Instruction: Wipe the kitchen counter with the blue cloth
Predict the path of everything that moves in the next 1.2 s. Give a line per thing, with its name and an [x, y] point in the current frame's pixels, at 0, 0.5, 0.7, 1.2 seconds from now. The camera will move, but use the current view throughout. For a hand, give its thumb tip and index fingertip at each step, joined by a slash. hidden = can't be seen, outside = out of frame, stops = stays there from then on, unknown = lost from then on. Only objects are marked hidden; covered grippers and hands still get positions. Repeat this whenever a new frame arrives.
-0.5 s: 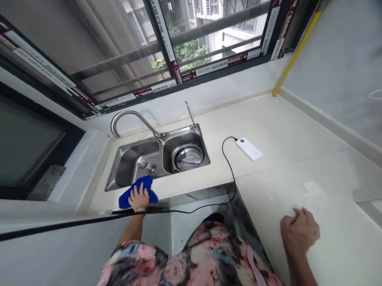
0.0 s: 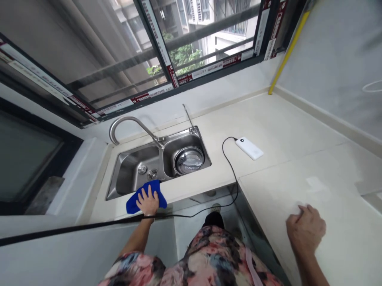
blue cloth: [146, 197] [189, 180] [202, 176] [199, 156]
left hand: [154, 191]/[149, 186] [194, 186]/[196, 175] [202, 178]/[206, 170] [194, 151]/[195, 150]

